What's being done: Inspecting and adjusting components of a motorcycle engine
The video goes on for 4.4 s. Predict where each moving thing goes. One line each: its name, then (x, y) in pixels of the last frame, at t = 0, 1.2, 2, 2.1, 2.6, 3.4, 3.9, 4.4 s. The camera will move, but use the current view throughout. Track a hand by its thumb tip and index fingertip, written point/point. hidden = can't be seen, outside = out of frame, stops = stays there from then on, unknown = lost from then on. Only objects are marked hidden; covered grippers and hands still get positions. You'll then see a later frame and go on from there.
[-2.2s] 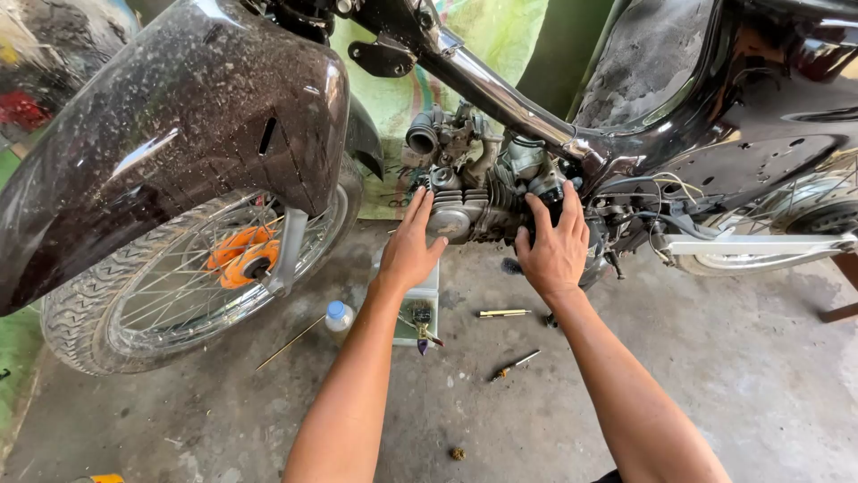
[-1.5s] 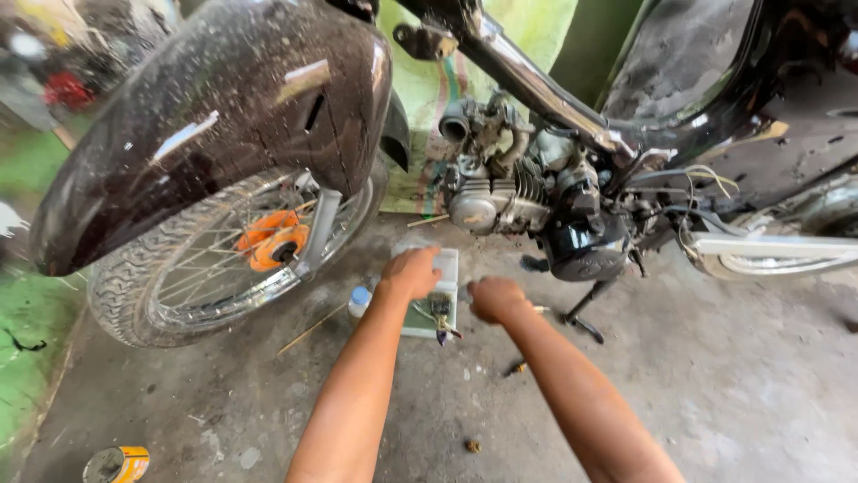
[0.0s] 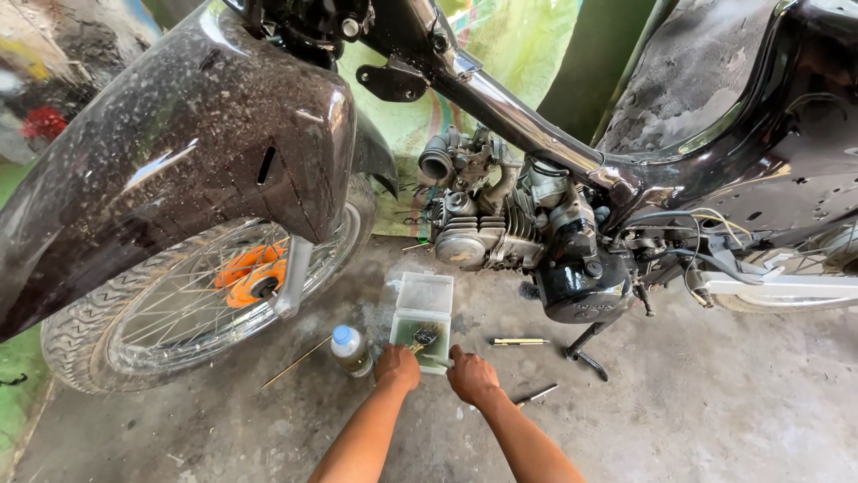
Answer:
toothbrush: (440, 360) (475, 358) (492, 364) (491, 361) (490, 350) (505, 247) (502, 257) (495, 269)
purple-handled paintbrush: (418, 343) (438, 353) (445, 369) stops
left hand: (403, 371)/(399, 362) (421, 377)/(417, 369) (435, 350)/(428, 342) (440, 358)/(429, 350) (434, 330)/(429, 322) (443, 286)/(434, 253) (455, 279)/(442, 235) (452, 277)/(441, 235)
right hand: (454, 368)/(457, 358) (505, 365)/(489, 349) (514, 369)/(518, 367) (507, 373)/(508, 366) (505, 367)/(507, 363) (506, 275)/(494, 278) (492, 284)/(479, 291) (483, 296)/(472, 303)

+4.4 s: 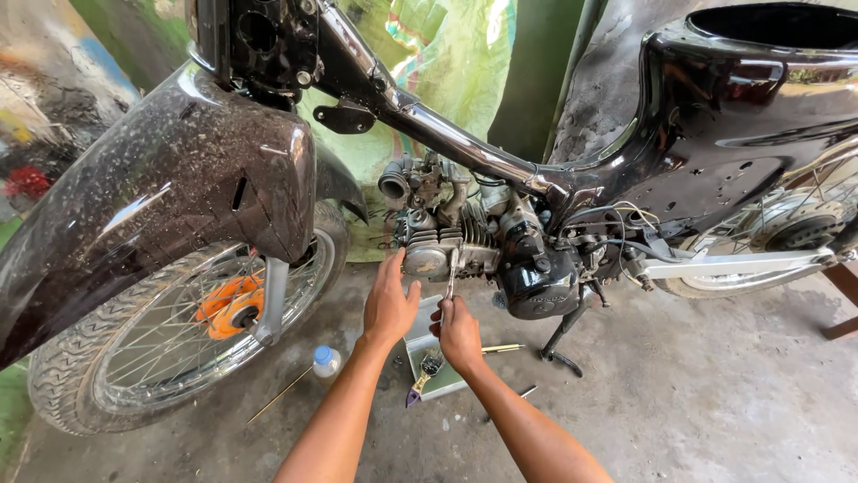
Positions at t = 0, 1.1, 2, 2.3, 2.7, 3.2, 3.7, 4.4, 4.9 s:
toothbrush: (452, 275) (471, 273) (459, 267) (456, 272) (451, 252) (463, 247) (450, 243) (443, 238) (438, 239)
right hand: (446, 303)/(438, 311) (472, 302)/(462, 312) (463, 297)/(457, 304) (467, 297)/(462, 299) (472, 270)/(472, 272) (490, 259)/(489, 255) (473, 254)/(472, 249) (457, 259)/(453, 249) (449, 267)/(446, 254)

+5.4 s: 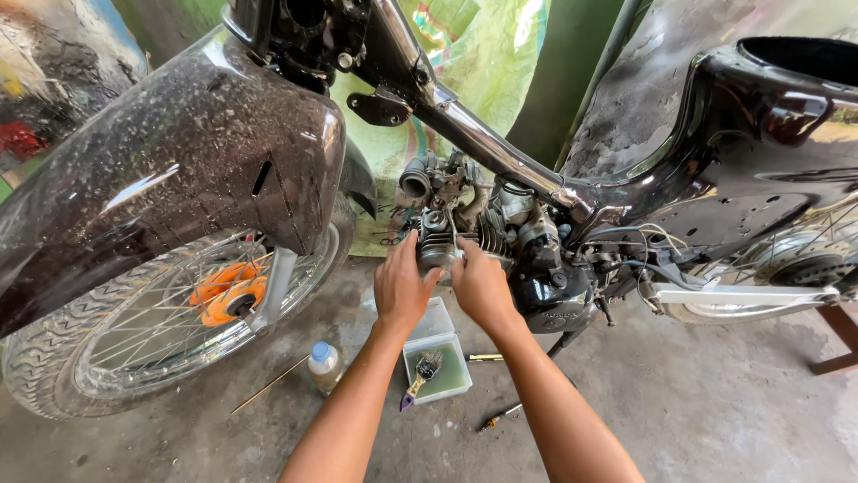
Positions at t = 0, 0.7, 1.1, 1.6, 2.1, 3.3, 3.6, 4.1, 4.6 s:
toothbrush: (456, 240) (455, 234) (459, 232) (463, 220) (463, 230) (475, 229) (474, 226) (479, 226) (469, 214)
right hand: (458, 261)/(457, 245) (461, 264)/(457, 247) (471, 263)/(468, 253) (481, 260)/(477, 234) (486, 275)/(475, 249) (509, 264)/(490, 243) (505, 258)/(489, 243) (509, 248)/(492, 238) (488, 234)/(479, 221)

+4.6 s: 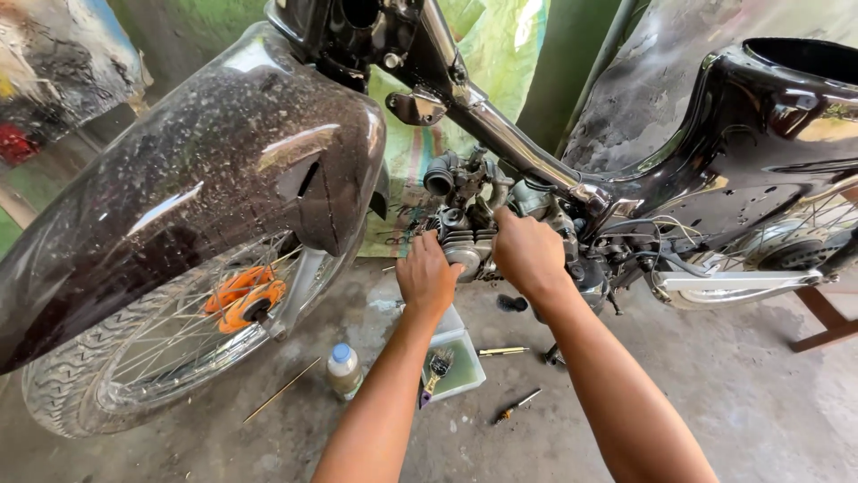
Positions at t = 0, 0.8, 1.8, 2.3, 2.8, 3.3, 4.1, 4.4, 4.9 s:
toothbrush: (492, 215) (496, 223) (514, 225) (506, 223) (510, 225) (506, 224) (524, 222) (525, 220) (501, 220)
right hand: (511, 235)/(501, 222) (521, 247)/(511, 236) (546, 247)/(532, 235) (540, 242)/(523, 233) (542, 243)/(525, 232) (540, 241)/(522, 232) (554, 234)/(536, 231) (559, 235)/(543, 225) (534, 242)/(519, 231)

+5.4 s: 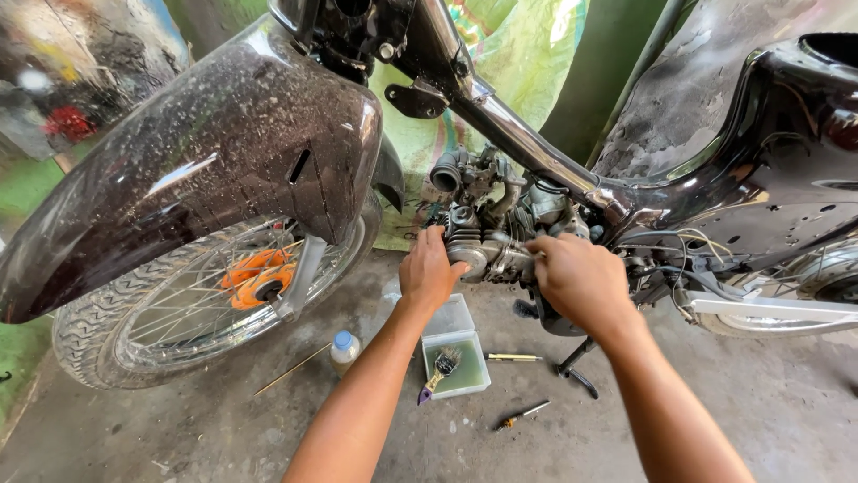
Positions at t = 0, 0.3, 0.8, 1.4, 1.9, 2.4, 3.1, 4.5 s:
toothbrush: (513, 248) (469, 363) (477, 375) (475, 369) (473, 366) (486, 372) (523, 201) (500, 210)
right hand: (542, 258)/(533, 253) (495, 366)/(491, 364) (503, 388)/(487, 372) (502, 385)/(484, 368) (500, 380)/(482, 370) (510, 373)/(494, 366) (548, 226)/(535, 210) (524, 230)/(512, 223)

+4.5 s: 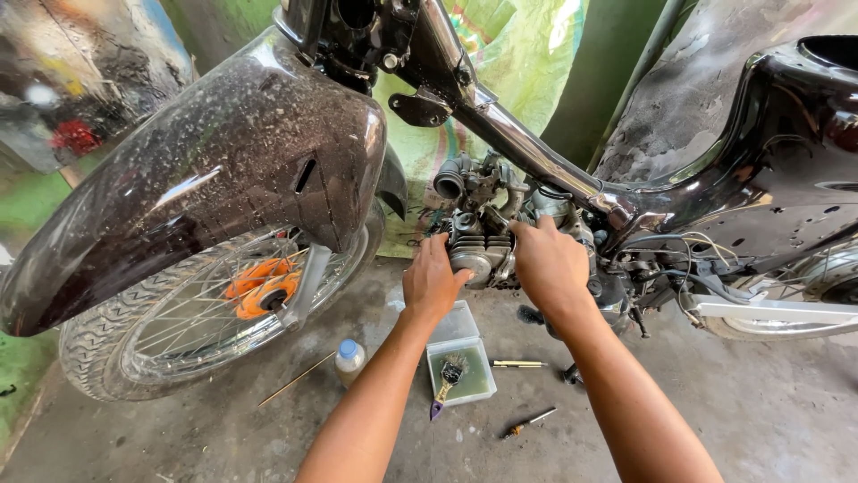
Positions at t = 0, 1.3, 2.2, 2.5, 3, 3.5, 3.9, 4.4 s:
toothbrush: (501, 219) (497, 229) (495, 237) (505, 225) (491, 219) (484, 230) stops
right hand: (525, 238)/(513, 231) (510, 255)/(511, 238) (498, 255)/(490, 256) (526, 260)/(520, 241) (504, 255)/(499, 227) (498, 270)/(495, 244) (510, 276)/(502, 244) (519, 275)/(504, 246)

